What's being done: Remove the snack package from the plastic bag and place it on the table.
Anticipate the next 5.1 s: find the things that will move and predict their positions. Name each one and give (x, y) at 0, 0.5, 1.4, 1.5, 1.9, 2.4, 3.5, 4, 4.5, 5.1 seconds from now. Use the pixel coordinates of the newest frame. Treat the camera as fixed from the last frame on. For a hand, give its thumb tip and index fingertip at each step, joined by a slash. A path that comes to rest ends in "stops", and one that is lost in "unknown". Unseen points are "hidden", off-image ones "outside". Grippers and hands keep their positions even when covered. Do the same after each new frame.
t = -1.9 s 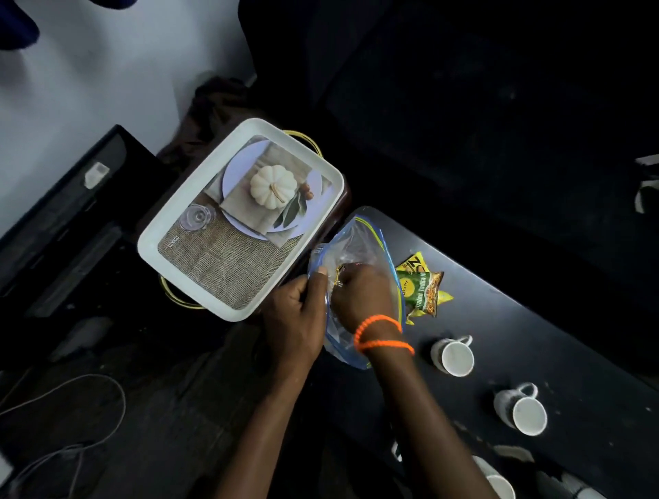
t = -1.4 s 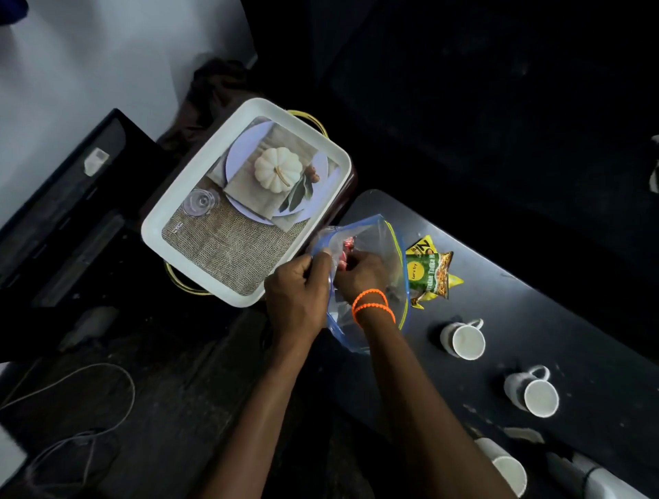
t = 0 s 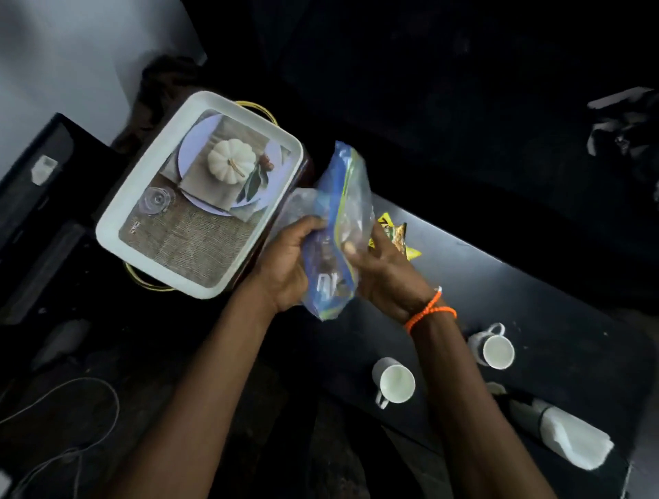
clear zip bag with blue seal: (327, 231) (416, 274) (601, 366) (619, 370) outside outside hidden hidden hidden hidden
green snack packet: (396, 239) (396, 239) (396, 239) (396, 239) (396, 239) (396, 239) (396, 239) (380, 242) (550, 310) (530, 304)
left hand: (326, 225)/(345, 227) (432, 262)/(426, 248) (611, 384)/(614, 335) (619, 385)/(636, 354) outside outside (411, 225)/(421, 220) (363, 220)/(368, 216) (479, 244)/(486, 240) (522, 315)/(541, 286)
right hand: (341, 252)/(343, 220) (419, 272)/(421, 269) (614, 363)/(608, 351) (650, 373)/(630, 351) outside outside (475, 260)/(480, 249) (384, 243)/(401, 235) (547, 313)/(551, 322) (531, 314)/(547, 295)

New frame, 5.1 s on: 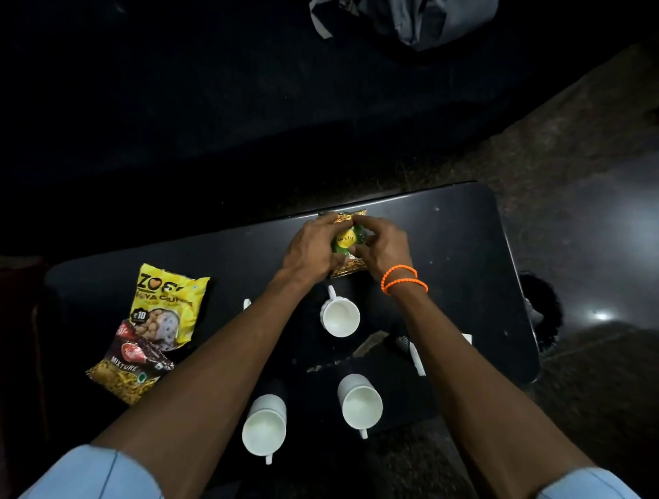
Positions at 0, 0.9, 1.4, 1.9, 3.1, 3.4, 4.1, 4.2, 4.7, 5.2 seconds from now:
dark red mixture snack packet: (130, 366) (130, 366) (130, 366) (130, 366) (130, 366) (128, 368) (164, 293) (164, 289) (155, 288) (147, 292)
yellow Zoff soya chunks packet: (167, 307) (167, 307) (205, 254) (266, 244) (258, 265) (263, 265) stops
left hand: (347, 260)/(347, 218) (166, 258)/(156, 249) (189, 280)/(184, 245) (257, 264)/(252, 234) (144, 281)/(127, 255) (120, 351)/(117, 332) (157, 292)/(140, 264) (157, 292)/(145, 266) (151, 308)/(144, 272) (145, 299)/(121, 264)
right hand: (354, 253)/(358, 221) (225, 263)/(243, 251) (234, 246)/(232, 228) (289, 259)/(282, 219) (266, 265)/(265, 227) (132, 379)/(165, 333) (184, 317)/(178, 268) (186, 313)/(177, 264) (182, 306)/(169, 260) (156, 314)/(153, 254)

